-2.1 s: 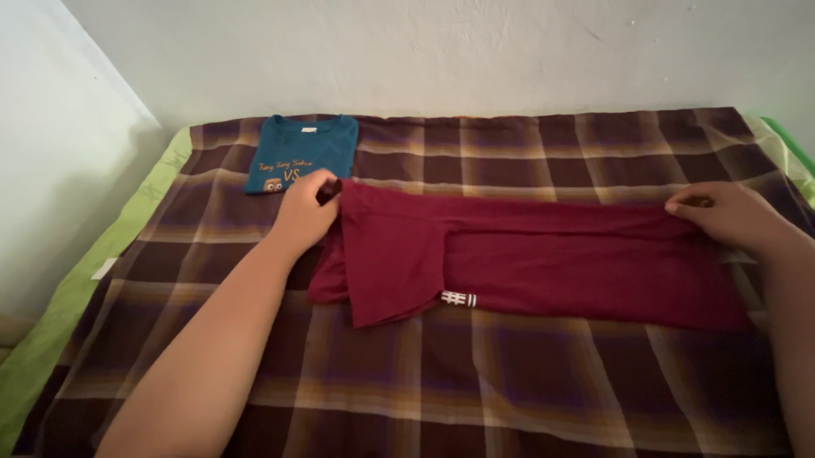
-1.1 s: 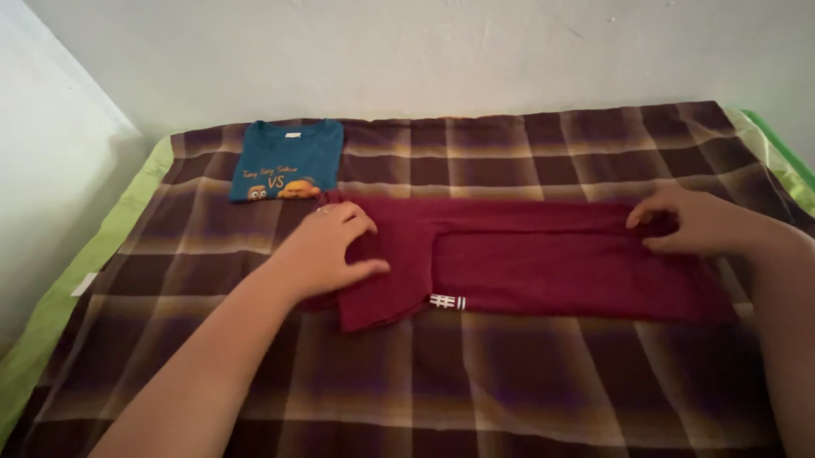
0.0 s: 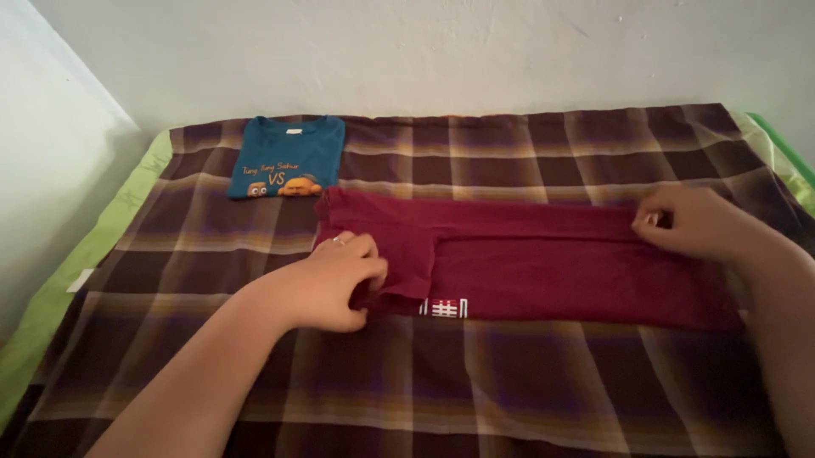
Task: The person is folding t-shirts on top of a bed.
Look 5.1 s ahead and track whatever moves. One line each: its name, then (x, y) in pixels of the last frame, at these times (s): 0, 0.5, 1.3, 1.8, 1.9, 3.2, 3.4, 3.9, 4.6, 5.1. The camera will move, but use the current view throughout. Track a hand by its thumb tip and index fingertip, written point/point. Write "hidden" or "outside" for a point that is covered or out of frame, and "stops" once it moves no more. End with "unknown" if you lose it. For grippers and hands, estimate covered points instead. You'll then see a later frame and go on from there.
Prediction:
maroon t-shirt: (512, 263) (519, 256) (535, 249) (534, 250) (535, 249) (525, 252) (528, 253) (506, 262) (481, 267) (479, 259)
left hand: (368, 315)/(372, 287) (382, 225)/(384, 218) (387, 250)/(391, 206) (377, 216)/(372, 192) (377, 217)/(373, 188) (410, 256)/(410, 210) (410, 254)/(412, 209) (482, 228)/(489, 223) (476, 212)/(502, 220) (470, 198)/(505, 209)
right hand: (637, 229)/(641, 225) (566, 213)/(563, 212) (444, 215)/(449, 205) (436, 236)/(440, 214) (435, 239)/(436, 212) (654, 232)/(709, 238) (664, 231)/(691, 217) (591, 195)/(592, 188) (538, 339)/(488, 318) (542, 305)/(524, 289)

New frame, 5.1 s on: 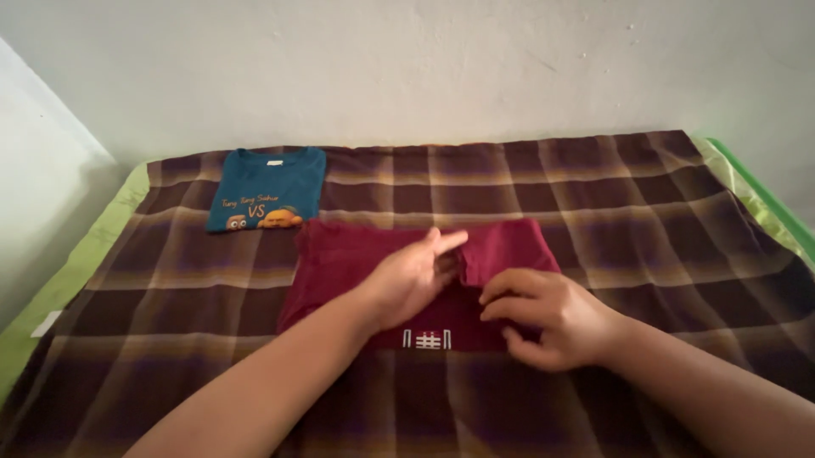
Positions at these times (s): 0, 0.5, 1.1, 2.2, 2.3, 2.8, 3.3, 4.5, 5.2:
maroon t-shirt: (446, 293) (430, 290) (428, 287) (505, 276) (505, 275) (462, 285) (447, 262) (446, 276) (452, 269)
left hand: (436, 230)/(472, 239) (433, 223)/(457, 230) (472, 293)/(467, 244) (467, 319)/(467, 259) (467, 319)/(468, 259) (425, 226)/(452, 227) (406, 220)/(411, 215) (447, 281)/(420, 229) (445, 275)/(424, 242)
right hand: (509, 339)/(490, 323) (472, 340)/(451, 317) (510, 271)/(517, 258) (583, 233)/(588, 199) (580, 226)/(586, 188) (472, 225)/(470, 169) (401, 347)/(399, 309) (450, 264)/(455, 224) (460, 255)/(472, 239)

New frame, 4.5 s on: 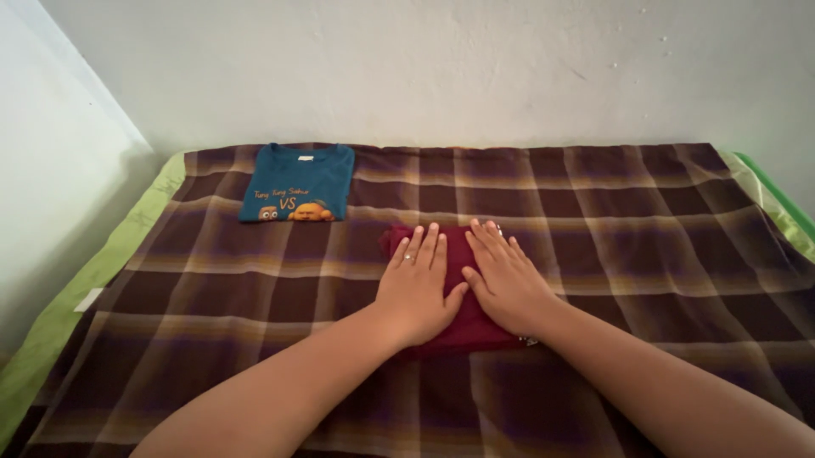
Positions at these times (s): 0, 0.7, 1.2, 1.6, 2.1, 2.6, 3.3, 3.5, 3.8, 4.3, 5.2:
maroon t-shirt: (458, 282) (465, 275) (456, 234) (473, 256) (476, 258) (480, 250) (434, 216) (426, 246) (430, 257) stops
teal printed t-shirt: (298, 183) (298, 183) (298, 183) (298, 183) (298, 183) (298, 183) (298, 183) (298, 183) (298, 183) (292, 187) (440, 262)
left hand: (463, 286)/(438, 234) (462, 281)/(443, 247) (407, 204)/(480, 234) (436, 232)/(461, 244) (427, 223)/(459, 237) (424, 221)/(438, 211) (390, 196)/(377, 188) (361, 212)/(341, 214) (256, 168)/(239, 183) (262, 174)/(245, 186) (394, 254)/(387, 217)
right hand: (467, 270)/(473, 231) (477, 261)/(489, 246) (516, 280)/(500, 229) (534, 205)/(548, 230) (521, 216)/(505, 207) (533, 209)/(513, 214) (479, 203)/(472, 201) (464, 227)/(475, 225) (413, 180)/(423, 179) (322, 176)/(340, 172) (489, 248)/(499, 234)

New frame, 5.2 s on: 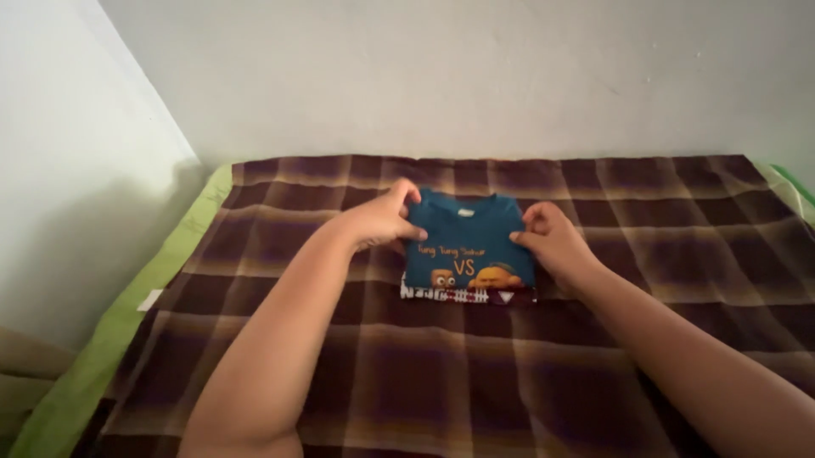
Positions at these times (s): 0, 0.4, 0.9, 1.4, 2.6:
maroon t-shirt: (466, 293) (466, 293) (461, 287) (334, 186) (325, 207)
teal printed t-shirt: (467, 244) (471, 250) (469, 239) (337, 138) (326, 169)
left hand: (423, 239)/(417, 205) (428, 241)/(404, 207) (437, 236)/(425, 219) (304, 136)/(284, 128) (284, 170)/(268, 164)
right hand: (513, 238)/(523, 224) (521, 254)/(531, 237) (495, 226)/(513, 197) (381, 136)/(392, 112) (369, 181)/(370, 164)

